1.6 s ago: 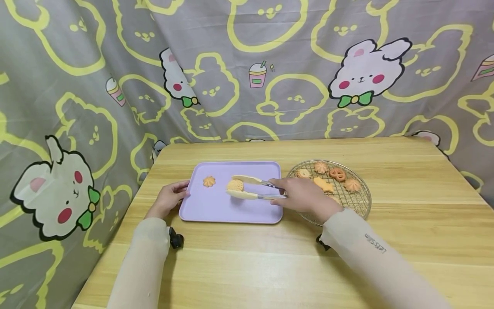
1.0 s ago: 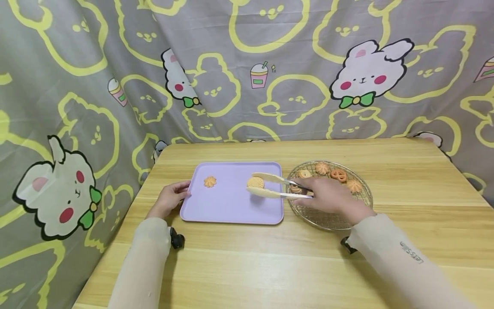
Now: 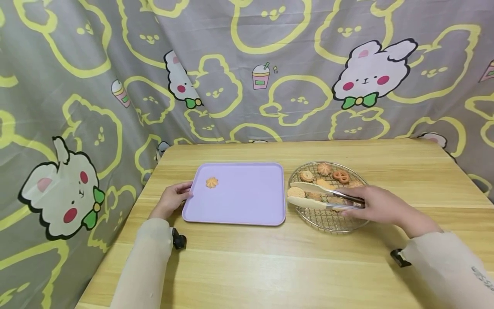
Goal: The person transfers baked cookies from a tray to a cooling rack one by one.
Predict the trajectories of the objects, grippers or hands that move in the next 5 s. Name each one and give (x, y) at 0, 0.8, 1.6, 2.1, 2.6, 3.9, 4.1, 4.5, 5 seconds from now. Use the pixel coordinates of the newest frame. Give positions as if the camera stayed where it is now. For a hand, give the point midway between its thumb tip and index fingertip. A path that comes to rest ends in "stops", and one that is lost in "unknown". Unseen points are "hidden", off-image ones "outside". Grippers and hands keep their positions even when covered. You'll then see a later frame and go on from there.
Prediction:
cream-tipped metal tongs: (326, 198) (354, 207) (364, 218) (363, 215) (354, 206) (303, 187) (295, 183) (276, 179) (256, 180)
round sandwich cookie: (296, 193) (321, 202) (328, 213) stops
right hand: (342, 203) (372, 213) (380, 223) (381, 221) (368, 212) (313, 191) (304, 186) (286, 182) (265, 183)

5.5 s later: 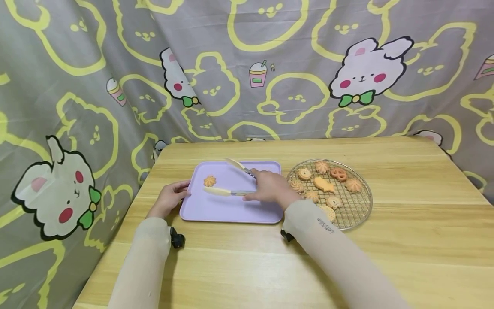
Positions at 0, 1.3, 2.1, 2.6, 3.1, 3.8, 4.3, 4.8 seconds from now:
cream-tipped metal tongs: (241, 183) (227, 186) (230, 184) (238, 179) (251, 177) (281, 172) (300, 174) (317, 181)
flower-shaped swirl cookie: (210, 181) (210, 181) (212, 178) (217, 173) (227, 170) (255, 163) (273, 165) (287, 174)
right hand: (247, 184) (233, 191) (236, 186) (245, 183) (258, 181) (289, 176) (309, 177) (329, 185)

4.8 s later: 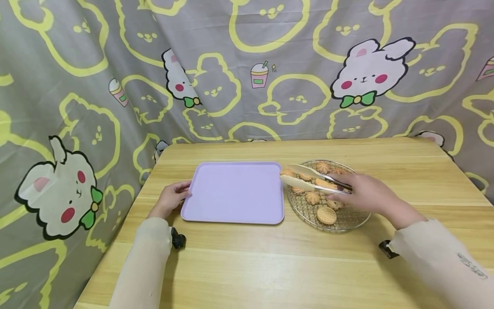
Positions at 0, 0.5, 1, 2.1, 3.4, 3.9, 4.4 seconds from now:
cream-tipped metal tongs: (318, 182) (330, 197) (336, 203) (336, 203) (315, 179) (320, 173) (343, 171)
flower-shaped swirl cookie: (288, 175) (295, 189) (300, 200) stops
right hand: (330, 186) (345, 199) (350, 207) (351, 206) (324, 183) (331, 177) (348, 180)

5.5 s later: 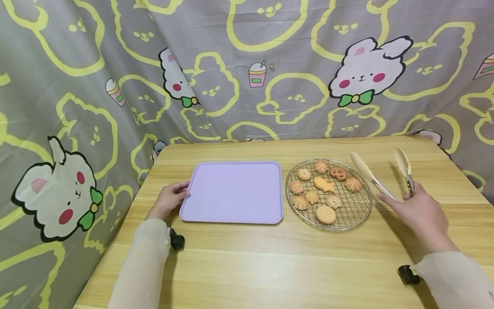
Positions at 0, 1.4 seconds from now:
cream-tipped metal tongs: (394, 183) (402, 196)
right hand: (398, 195) (412, 210)

